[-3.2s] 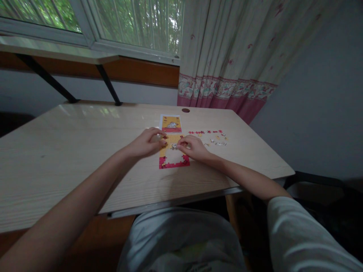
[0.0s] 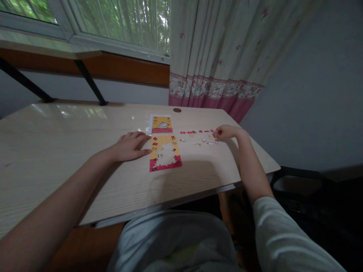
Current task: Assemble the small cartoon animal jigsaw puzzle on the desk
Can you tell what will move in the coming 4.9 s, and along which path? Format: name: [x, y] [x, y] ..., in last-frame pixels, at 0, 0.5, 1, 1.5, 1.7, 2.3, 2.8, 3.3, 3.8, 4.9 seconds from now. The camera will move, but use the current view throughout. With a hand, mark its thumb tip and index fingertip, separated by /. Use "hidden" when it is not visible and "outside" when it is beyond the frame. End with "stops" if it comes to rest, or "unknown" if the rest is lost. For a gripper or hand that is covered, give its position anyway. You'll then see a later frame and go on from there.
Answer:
white puzzle piece with black lines: [216, 143] [216, 143] [215, 142] [209, 137] [198, 138] [199, 134] [200, 133] [195, 136] [171, 148] [169, 143]
left hand: [151, 151]/[149, 138] [152, 150]/[149, 138] [151, 150]/[149, 137] [151, 150]/[149, 138] [151, 150]/[149, 138] [151, 150]/[149, 138] [150, 150]/[149, 137] [151, 147]/[149, 137] [169, 151]/[168, 153] [159, 143]/[158, 139]
right hand: [217, 140]/[215, 139] [217, 144]/[217, 142] [216, 145]/[217, 142] [210, 139]/[210, 137] [199, 141]/[200, 138] [200, 135]/[199, 133] [201, 133]/[202, 131] [195, 134]/[196, 134] [170, 145]/[170, 143] [170, 146]/[170, 143]

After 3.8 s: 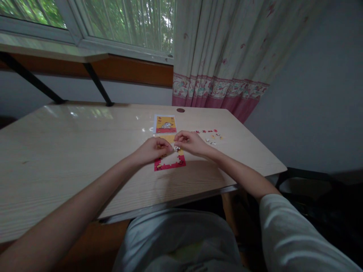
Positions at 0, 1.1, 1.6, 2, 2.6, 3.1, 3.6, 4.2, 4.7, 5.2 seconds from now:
white puzzle piece with black lines: [175, 148] [173, 143] [170, 154] stops
white puzzle piece with yellow edge: [202, 144] [202, 144] [202, 144] [202, 144] [202, 144] [202, 144] [202, 144] [202, 145] [176, 149] [173, 142]
left hand: [173, 151]/[172, 153] [164, 143]/[163, 139] [164, 151]/[159, 138] [167, 152]/[160, 138] [164, 145]/[156, 135] [158, 145]/[153, 137] [158, 145]/[153, 137] [158, 144]/[154, 136] [173, 150]/[173, 152] [170, 142]/[168, 144]
right hand: [174, 145]/[174, 142] [174, 146]/[174, 143] [172, 156]/[172, 153] [172, 157]/[172, 154] [174, 152]/[174, 152] [210, 131]/[208, 132] [206, 144]/[206, 142] [204, 148]/[202, 146] [177, 150]/[175, 146] [178, 142]/[179, 141]

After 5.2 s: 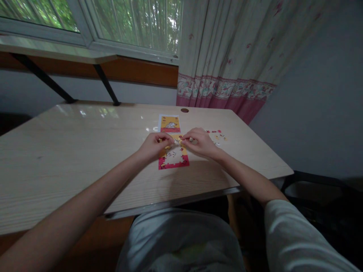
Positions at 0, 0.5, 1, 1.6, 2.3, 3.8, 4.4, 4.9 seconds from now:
white puzzle piece with yellow edge: [177, 142] [181, 152] [180, 153] stops
left hand: [174, 142]/[172, 144] [165, 150]/[169, 151] [167, 154]/[175, 156] [168, 155]/[175, 156] [162, 148]/[163, 139] stops
right hand: [182, 142]/[183, 141] [184, 153]/[184, 153] [184, 152]/[183, 152] [182, 153]/[183, 152] [185, 150]/[182, 145] [225, 135]/[224, 136] stops

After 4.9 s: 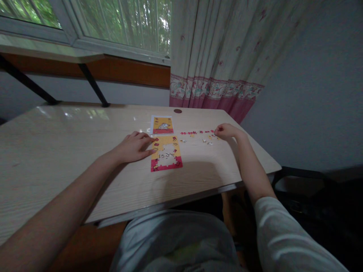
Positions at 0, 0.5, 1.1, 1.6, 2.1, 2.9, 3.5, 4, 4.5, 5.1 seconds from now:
white puzzle piece with dark patch: [205, 141] [204, 141] [190, 140] [172, 143] [170, 143] [172, 145] [171, 146] [170, 143] [170, 144] [172, 151]
left hand: [155, 150]/[155, 140] [155, 150]/[155, 140] [162, 149]/[162, 145] [170, 145]/[170, 147] [166, 144]/[166, 146] [167, 146]/[168, 147] [167, 145]/[168, 149] [169, 145]/[168, 147] [168, 146]/[168, 149] [160, 153]/[169, 153]
right hand: [217, 135]/[217, 136] [204, 144]/[203, 141] [191, 141]/[190, 140] [173, 143]/[176, 142] [174, 142]/[173, 142] [175, 145]/[175, 146] [173, 145]/[170, 143] [172, 147]/[173, 143] [174, 148]/[171, 144] [175, 152]/[174, 151]

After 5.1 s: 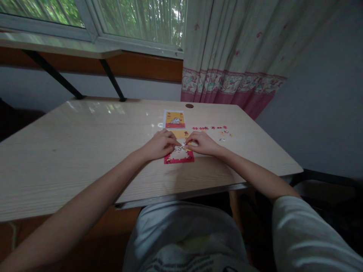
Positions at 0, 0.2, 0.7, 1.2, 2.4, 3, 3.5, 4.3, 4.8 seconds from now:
white puzzle piece with black outline: [222, 140] [222, 140] [222, 140] [222, 140] [222, 140] [222, 140] [221, 139] [200, 140] [200, 141]
left hand: [172, 146]/[180, 147] [172, 147]/[182, 148] [174, 147]/[182, 148] [171, 145]/[180, 144] [163, 138]/[168, 139] stops
right hand: [186, 147]/[186, 145] [187, 147]/[186, 145] [187, 145]/[185, 146] [190, 142]/[188, 144] [230, 139]/[229, 138] [225, 140]/[226, 138] [222, 141]/[222, 141] [198, 136]/[197, 136] [198, 138]/[195, 139]

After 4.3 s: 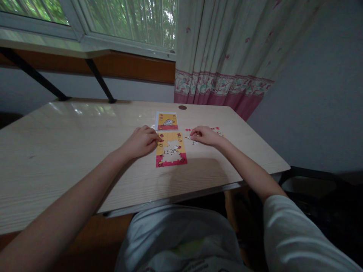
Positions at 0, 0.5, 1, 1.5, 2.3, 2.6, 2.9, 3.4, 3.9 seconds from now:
yellow and white puzzle piece: [188, 138] [188, 139] [187, 140] [175, 141] [173, 136] [174, 137] [173, 137] [173, 145] [172, 146]
left hand: [156, 142]/[161, 142] [157, 142]/[162, 142] [157, 142]/[162, 142] [170, 141]/[170, 143] [169, 138]/[168, 140] [169, 138]/[168, 140] [170, 138]/[168, 139] [161, 143]/[167, 145] [160, 147]/[170, 149]
right hand: [192, 138]/[191, 137] [191, 140]/[189, 140] [188, 142]/[190, 140] [175, 141]/[179, 138] [177, 137]/[177, 137] [178, 138]/[178, 138] [178, 138]/[178, 139] [176, 146]/[177, 148] [177, 147]/[175, 148]

